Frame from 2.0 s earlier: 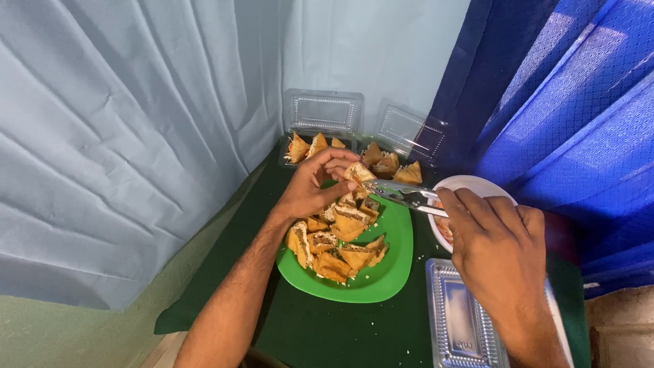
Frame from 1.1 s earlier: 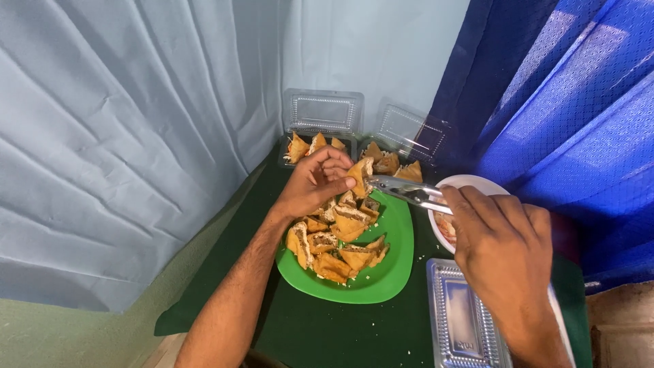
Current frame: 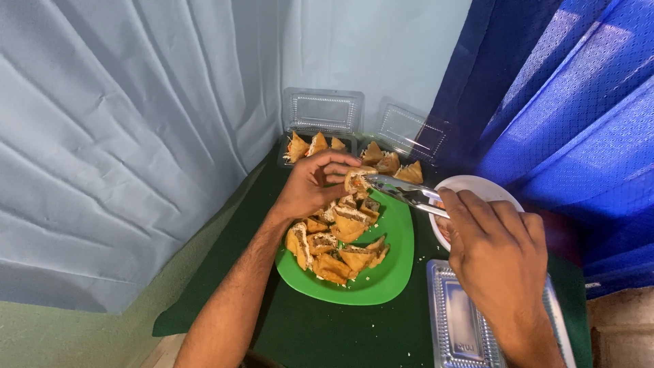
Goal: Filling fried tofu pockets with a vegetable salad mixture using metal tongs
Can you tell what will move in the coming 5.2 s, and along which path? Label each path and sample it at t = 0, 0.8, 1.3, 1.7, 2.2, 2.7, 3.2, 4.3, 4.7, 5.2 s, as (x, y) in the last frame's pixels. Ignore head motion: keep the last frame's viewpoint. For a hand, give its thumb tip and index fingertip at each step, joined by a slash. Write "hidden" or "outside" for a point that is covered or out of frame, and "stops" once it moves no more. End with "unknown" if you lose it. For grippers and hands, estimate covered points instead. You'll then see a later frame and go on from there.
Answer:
metal tongs: (419, 196) (417, 197) (427, 194) (429, 194) (433, 194) (458, 193) (510, 226) (504, 222) (498, 217) (498, 217)
fried tofu pocket: (359, 181) (361, 182) (361, 175) (360, 172) (359, 171) (354, 165) (352, 162) (353, 165) (353, 165) (362, 176)
left hand: (354, 189)/(357, 164) (354, 193)/(359, 165) (356, 188)/(358, 160) (354, 186)/(353, 156) (353, 184)/(353, 156) (350, 180)/(347, 152) (347, 176)/(340, 151) (347, 178)/(345, 150) (349, 179)/(347, 149) (357, 189)/(355, 162)
right hand: (457, 228)/(444, 192) (449, 221)/(442, 193) (458, 225)/(452, 186) (457, 222)/(455, 187) (462, 226)/(460, 186) (479, 224)/(486, 187) (542, 253)/(531, 223) (531, 251)/(529, 217) (527, 243)/(523, 219) (530, 241)/(519, 210)

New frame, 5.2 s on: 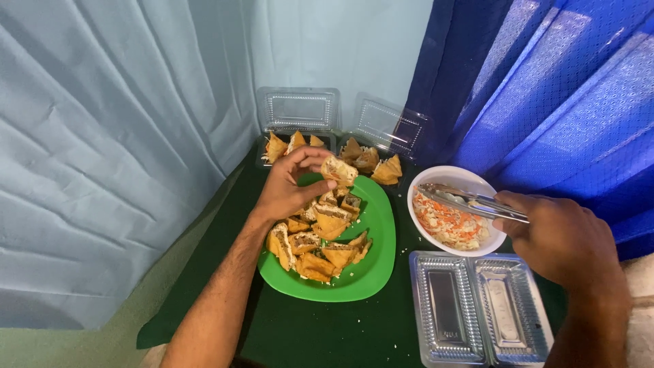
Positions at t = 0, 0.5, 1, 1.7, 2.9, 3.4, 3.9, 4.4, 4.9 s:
metal tongs: (474, 203) (475, 205) (456, 195) (407, 194) (405, 196) (399, 194) (403, 194) (398, 196) (398, 197)
fried tofu pocket: (339, 172) (338, 181) (340, 179) (338, 183) (344, 185) stops
left hand: (336, 185)/(332, 158) (336, 192)/(332, 165) (338, 189)/(338, 160) (341, 196)/(334, 171) (344, 202)/(337, 174) stops
right hand: (505, 225)/(493, 195) (508, 226)/(496, 196) (480, 215)/(478, 184) (430, 217)/(431, 186) (427, 214)/(422, 187) (438, 215)/(419, 186) (442, 215)/(432, 187) (436, 216)/(422, 188) (435, 217)/(423, 190)

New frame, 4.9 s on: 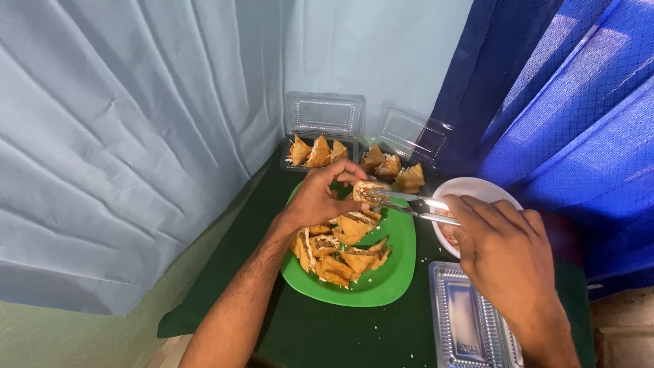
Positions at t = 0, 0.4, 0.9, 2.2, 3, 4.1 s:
right hand: (459, 229)/(447, 201) (472, 226)/(458, 197) (464, 226)/(449, 199) (467, 228)/(448, 196) (477, 231)/(450, 198) (476, 223)/(457, 196)

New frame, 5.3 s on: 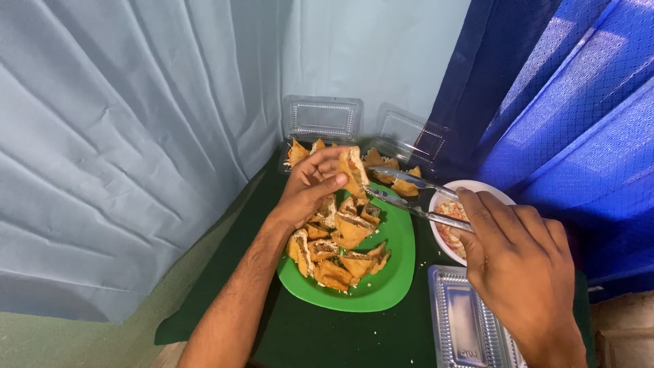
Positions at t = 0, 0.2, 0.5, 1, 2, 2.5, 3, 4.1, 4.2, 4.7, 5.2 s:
fried tofu pocket: (354, 172) (350, 167) (351, 168) (363, 173) (365, 189) stops
left hand: (346, 180)/(349, 151) (343, 173)/(337, 160) (341, 170)/(339, 153) (351, 209)/(361, 156) (364, 209)/(371, 177) (362, 208)/(365, 176) (362, 207)/(359, 181) (361, 200)/(361, 172) (361, 202)/(362, 173) (355, 194)/(358, 163) (357, 198)/(358, 167)
right hand: (467, 230)/(464, 193) (459, 229)/(461, 194) (454, 231)/(455, 195) (455, 232)/(456, 197) (460, 228)/(448, 203) (465, 227)/(451, 203) (468, 226)/(452, 201) (470, 231)/(452, 202) (467, 236)/(448, 202) (475, 230)/(463, 199) (473, 236)/(457, 203)

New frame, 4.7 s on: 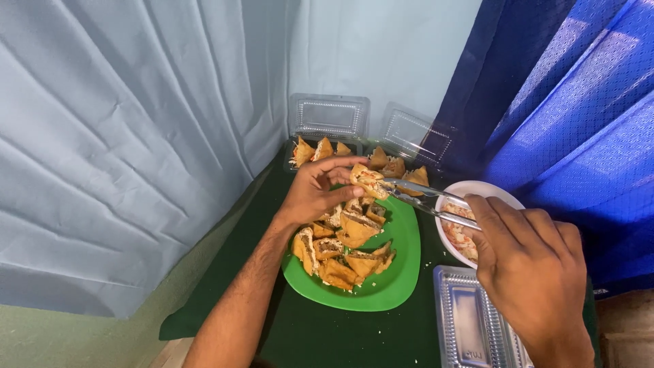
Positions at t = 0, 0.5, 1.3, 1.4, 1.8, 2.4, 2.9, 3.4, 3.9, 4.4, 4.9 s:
metal tongs: (435, 202) (433, 206) (438, 206) (437, 206) (424, 207) (426, 207) (427, 207) (429, 205) (482, 196) (531, 209) (507, 226)
fried tofu pocket: (370, 182) (372, 186) (374, 187) (374, 186) (373, 185) (376, 187) (374, 185) (373, 184) (370, 178) (355, 164) (352, 163)
left hand: (361, 193)/(365, 162) (364, 198)/(365, 166) (364, 199)/(364, 168) (364, 200)/(363, 168) (364, 200)/(362, 168) (365, 202)/(364, 169) (365, 199)/(361, 168) (364, 199)/(362, 167) (361, 190)/(353, 156) (342, 170)/(339, 160) (340, 167)/(336, 157)
right hand: (483, 231)/(472, 200) (481, 237)/(465, 204) (480, 235)/(475, 215) (475, 231)/(472, 212) (461, 232)/(455, 203) (459, 232)/(454, 203) (469, 235)/(459, 205) (464, 232)/(467, 214) (505, 230)/(517, 183) (560, 242)/(565, 204) (542, 255)/(532, 229)

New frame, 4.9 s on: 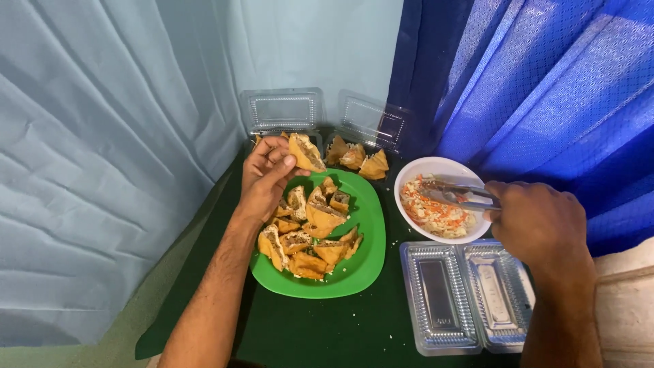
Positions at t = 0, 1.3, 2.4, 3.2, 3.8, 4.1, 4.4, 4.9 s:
fried tofu pocket: (306, 153) (307, 154) (310, 156) (311, 158) (312, 158) (317, 163) stops
left hand: (294, 158)/(289, 150) (293, 161)/(289, 150) (297, 164)/(291, 151) (300, 166)/(292, 147) (301, 166)/(293, 148) (307, 174)/(303, 140) stops
right hand: (495, 218)/(484, 194) (489, 211)/(484, 185) (489, 210)/(484, 191) (486, 208)/(486, 194) (484, 206)/(485, 198) (488, 203)/(488, 197) (484, 210)/(483, 198) (485, 208)/(480, 192)

